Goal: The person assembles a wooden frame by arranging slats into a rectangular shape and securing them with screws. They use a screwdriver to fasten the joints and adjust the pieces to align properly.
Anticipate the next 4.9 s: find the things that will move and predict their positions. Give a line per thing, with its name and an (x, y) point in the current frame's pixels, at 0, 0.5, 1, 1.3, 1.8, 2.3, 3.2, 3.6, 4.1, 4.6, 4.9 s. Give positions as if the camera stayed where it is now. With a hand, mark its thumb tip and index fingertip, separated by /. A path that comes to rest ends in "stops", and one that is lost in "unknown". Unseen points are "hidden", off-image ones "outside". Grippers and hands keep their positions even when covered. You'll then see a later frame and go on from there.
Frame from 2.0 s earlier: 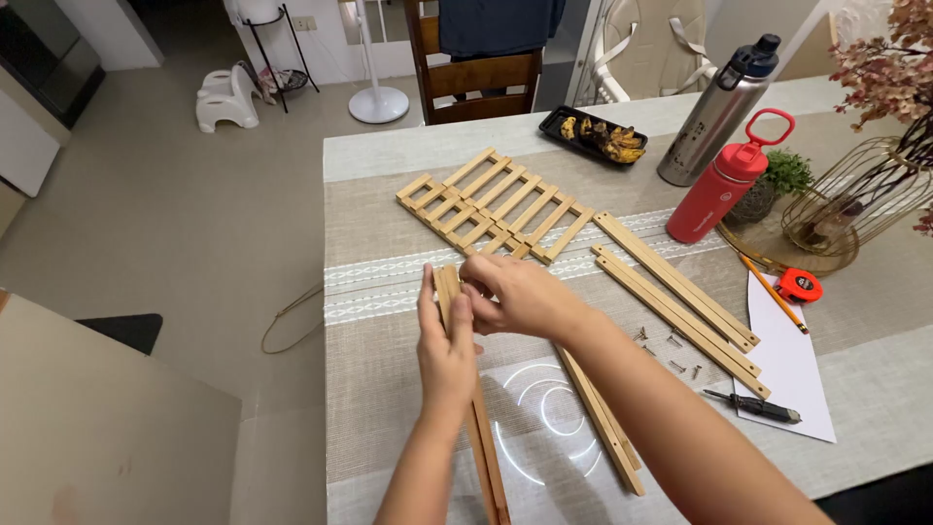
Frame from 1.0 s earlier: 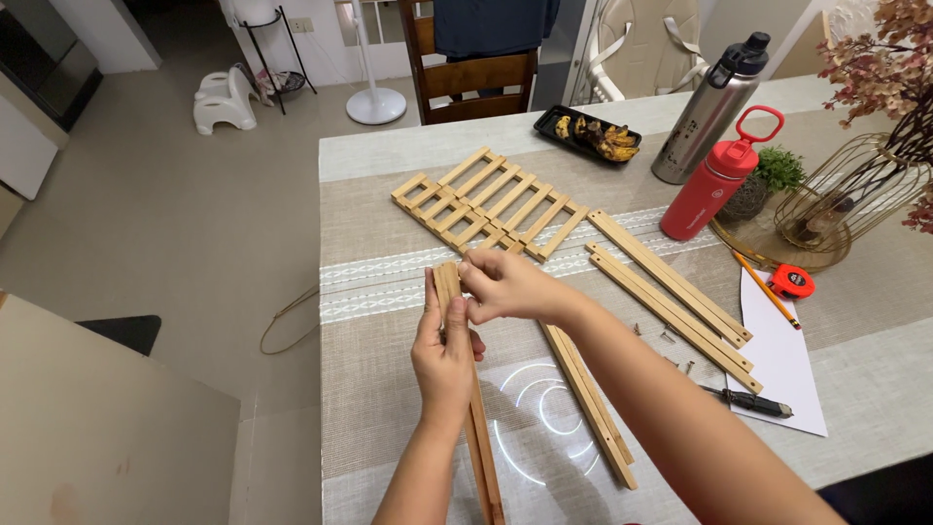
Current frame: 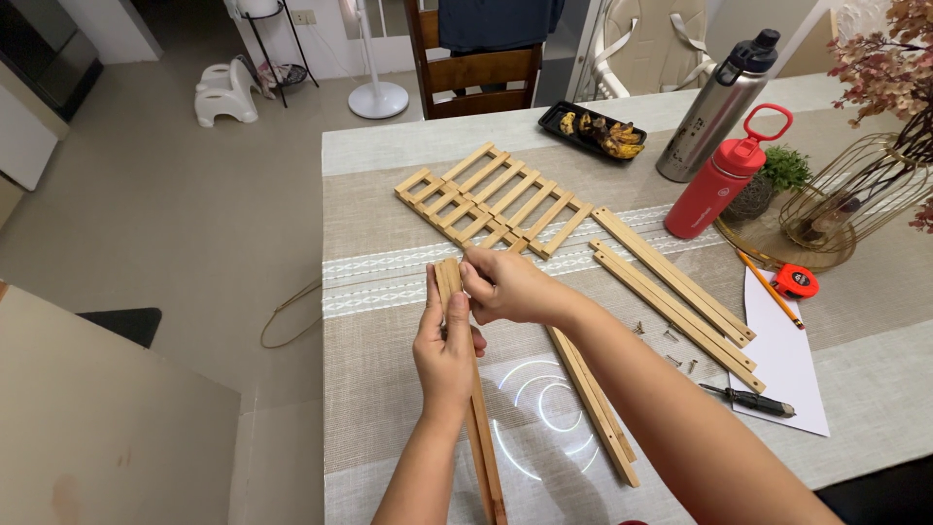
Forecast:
hinged pair of wooden legs: (472, 401) (476, 398) (457, 379) (475, 380) (466, 381) (468, 372) (459, 313) (463, 316) (445, 320) (434, 348) (425, 357)
left hand: (461, 296)/(435, 266) (464, 296)/(435, 265) (430, 296)/(400, 292) (475, 375)/(473, 369) (463, 382)/(450, 365) (460, 375)/(439, 360) (448, 292)/(435, 264) (456, 291)/(437, 261) (435, 325)/(432, 303) (434, 338)/(420, 336) (426, 349)/(408, 349)
right hand: (460, 273)/(477, 285) (461, 282)/(475, 288) (466, 439)/(469, 410) (478, 427)/(479, 407) (478, 435)/(475, 393) (501, 411)/(495, 378) (467, 399)/(464, 367) (468, 411)/(463, 372) (470, 415)/(465, 366) (573, 359)/(579, 338) (578, 395)/(595, 348)

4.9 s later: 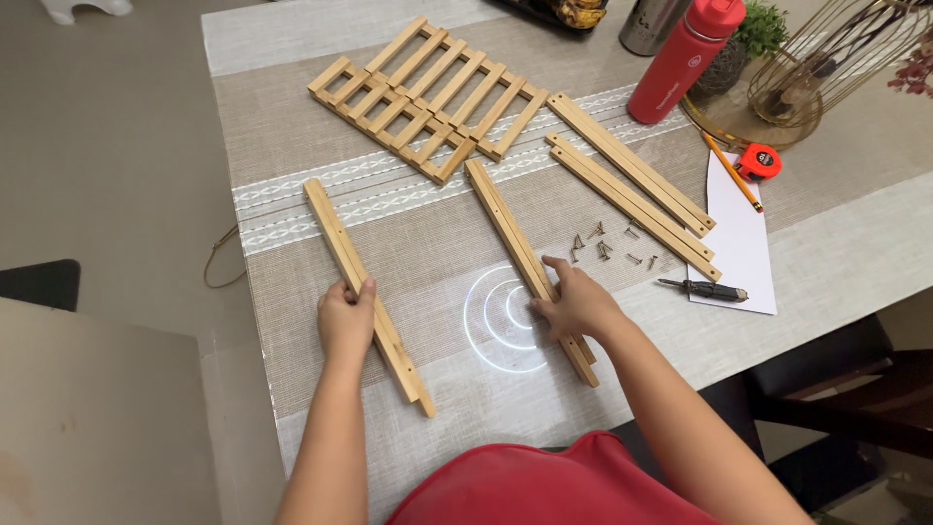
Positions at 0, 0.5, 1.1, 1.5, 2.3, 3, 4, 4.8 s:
hinged pair of wooden legs: (364, 292) (361, 294) (393, 311) stops
hinged pair of wooden legs: (528, 267) (506, 274) (461, 218) (468, 234) (503, 246) (467, 236) (474, 299) (469, 290)
left hand: (370, 281)/(352, 283) (374, 283)/(331, 271) (476, 273)/(460, 242) (491, 301)/(475, 268) (506, 337)/(491, 297) (479, 294)/(458, 256) (417, 306)/(384, 278) (405, 341)/(387, 293)
right hand: (533, 309)/(549, 259) (509, 295)/(516, 274) (478, 296)/(477, 244) (460, 283)/(465, 230) (468, 254)/(466, 222) (496, 297)/(481, 269) (489, 329)/(487, 300) (480, 323)/(485, 277)

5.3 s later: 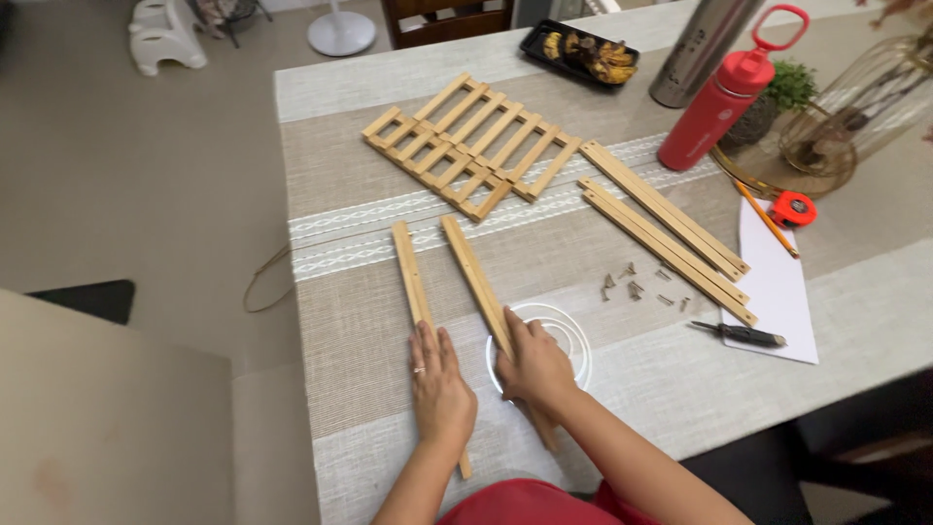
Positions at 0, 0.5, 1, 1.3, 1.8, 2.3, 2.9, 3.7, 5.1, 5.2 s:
flat wooden slat: (663, 239) (663, 239) (663, 239) (663, 239) (663, 239) (663, 239) (659, 223) (637, 186) (554, 245) (554, 244)
flat wooden slat: (668, 257) (668, 257) (668, 257) (668, 257) (668, 257) (668, 257) (655, 241) (623, 195) (530, 251) (528, 252)
left hand: (445, 375)/(434, 328) (452, 376)/(439, 330) (427, 383)/(419, 353) (428, 387)/(425, 361) (438, 399)/(433, 367) (422, 391)/(418, 377) (447, 374)/(435, 358) (537, 326)/(526, 302) (558, 276)/(555, 266) (558, 276)/(557, 268)
right hand: (498, 365)/(508, 306) (491, 376)/(510, 308) (544, 385)/(524, 341) (549, 396)/(521, 375) (553, 409)/(515, 379) (586, 371)/(552, 342) (701, 281)/(693, 246) (664, 279)/(666, 245) (651, 237)/(646, 218) (672, 226)/(677, 208)

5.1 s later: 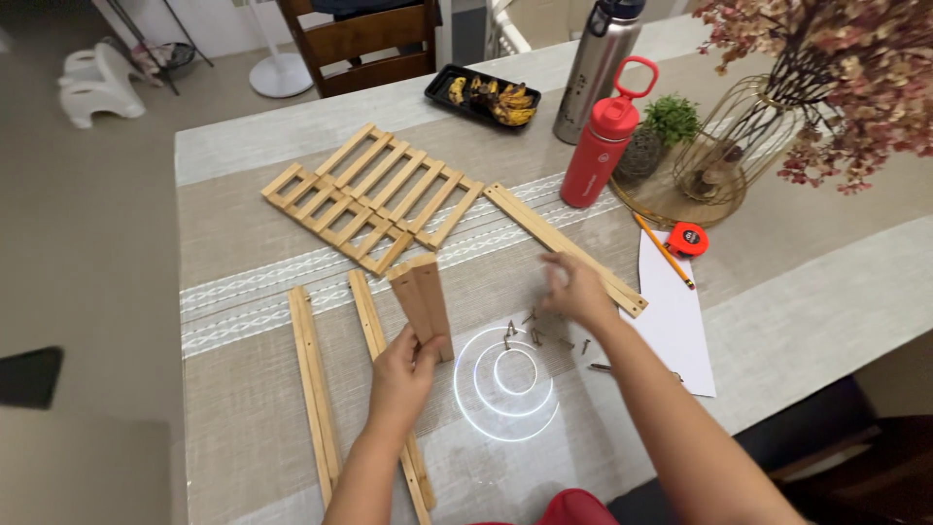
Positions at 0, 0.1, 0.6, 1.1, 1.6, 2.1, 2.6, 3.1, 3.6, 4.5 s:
flat wooden slat: (433, 309) (433, 307) (441, 306) (442, 298) (450, 303) (464, 304) (455, 302) (468, 303) (454, 293) (484, 352)
flat wooden slat: (415, 314) (415, 314) (422, 310) (423, 304) (433, 311) (447, 313) (436, 311) (451, 310) (435, 300) (474, 372)
pair of flat wooden slats: (566, 248) (566, 248) (569, 247) (559, 181) (489, 288) (481, 287) (547, 217) (584, 260) stops
left hand: (438, 341)/(439, 330) (438, 342)/(441, 331) (445, 337)/(442, 324) (449, 331)/(440, 318) (448, 338)/(445, 328) (452, 339)/(448, 327) (452, 335)/(445, 329) (453, 337)/(449, 330) (463, 348)/(459, 339) (478, 409)/(470, 384)
right hand: (550, 282)/(547, 261) (575, 267)/(580, 247) (587, 294)/(594, 253) (552, 264)/(563, 235) (469, 359)/(474, 314) (461, 363)/(468, 317) (571, 288)/(586, 254) (598, 305)/(606, 254) (462, 364)/(461, 353) (483, 395)/(493, 365)

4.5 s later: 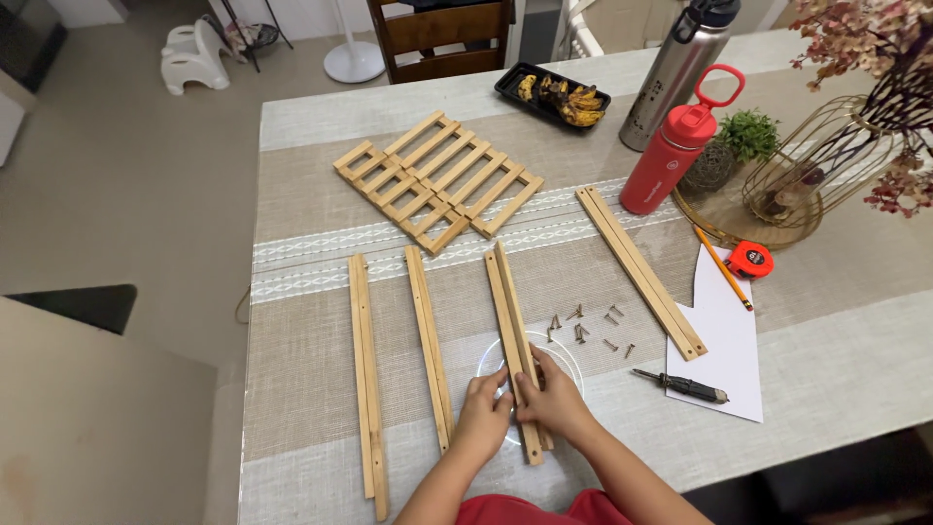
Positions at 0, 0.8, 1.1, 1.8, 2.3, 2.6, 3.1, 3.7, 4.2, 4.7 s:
hinged pair of wooden legs: (367, 376) (367, 376) (367, 376) (367, 376) (367, 376) (367, 376) (367, 376) (367, 376) (367, 376) (323, 397)
flat wooden slat: (522, 338) (518, 332) (520, 328) (520, 331) (522, 329) (523, 331) (522, 331) (526, 317) (395, 293) (376, 311)
left hand: (510, 393)/(504, 368) (516, 406)/(520, 374) (515, 409)/(520, 376) (489, 386)/(500, 370) (389, 382)/(355, 359) (379, 390)/(358, 360) (378, 391)/(357, 359) (463, 392)/(452, 343) (408, 389)/(403, 351) (332, 427)/(331, 379)
right hand: (518, 379)/(529, 352) (525, 387)/(533, 342) (527, 385)/(536, 341) (526, 388)/(536, 342) (532, 381)/(537, 343) (535, 380)/(539, 343) (534, 381)/(540, 342) (536, 373)/(537, 333) (456, 326)/(433, 293) (422, 329)/(399, 300)

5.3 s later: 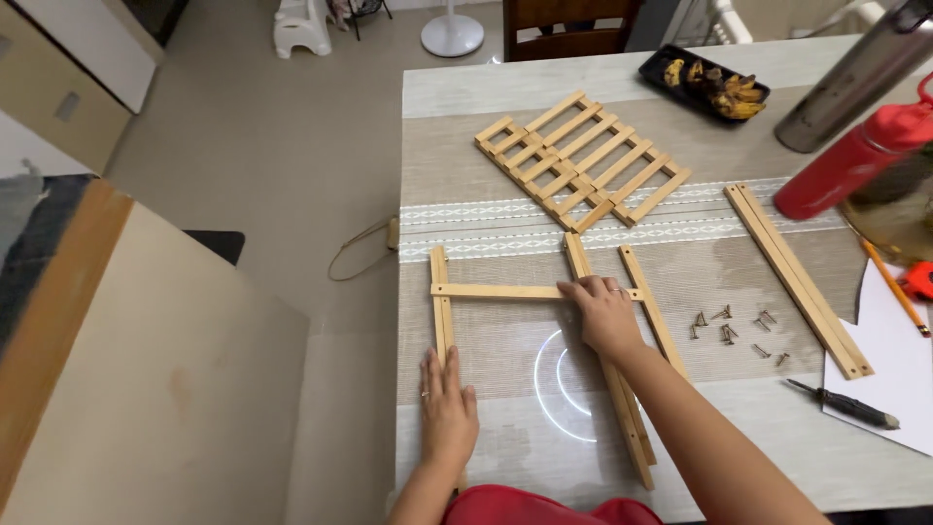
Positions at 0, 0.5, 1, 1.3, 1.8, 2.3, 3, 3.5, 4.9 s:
hinged pair of wooden legs: (608, 354) (608, 354) (608, 354) (608, 354) (627, 356) (627, 356) (646, 356) (643, 351) (657, 347)
flat wooden slat: (536, 293) (544, 293) (545, 292) (547, 292) (547, 292) (553, 297) (496, 295) (511, 299) (539, 293)
left hand: (467, 385)/(450, 347) (464, 378)/(436, 346) (466, 381)/(437, 346) (468, 378)/(436, 343) (463, 382)/(431, 339) (509, 312)/(544, 277) (459, 308)/(485, 282) (489, 310)/(498, 274) (455, 340)/(429, 302)
right hand: (591, 315)/(563, 285) (591, 323)/(569, 286) (591, 325)/(569, 285) (585, 326)/(591, 280) (609, 353)/(628, 314) (608, 360)/(630, 316) (626, 355)/(644, 315) (625, 353)/(643, 314) (628, 334)/(639, 279)

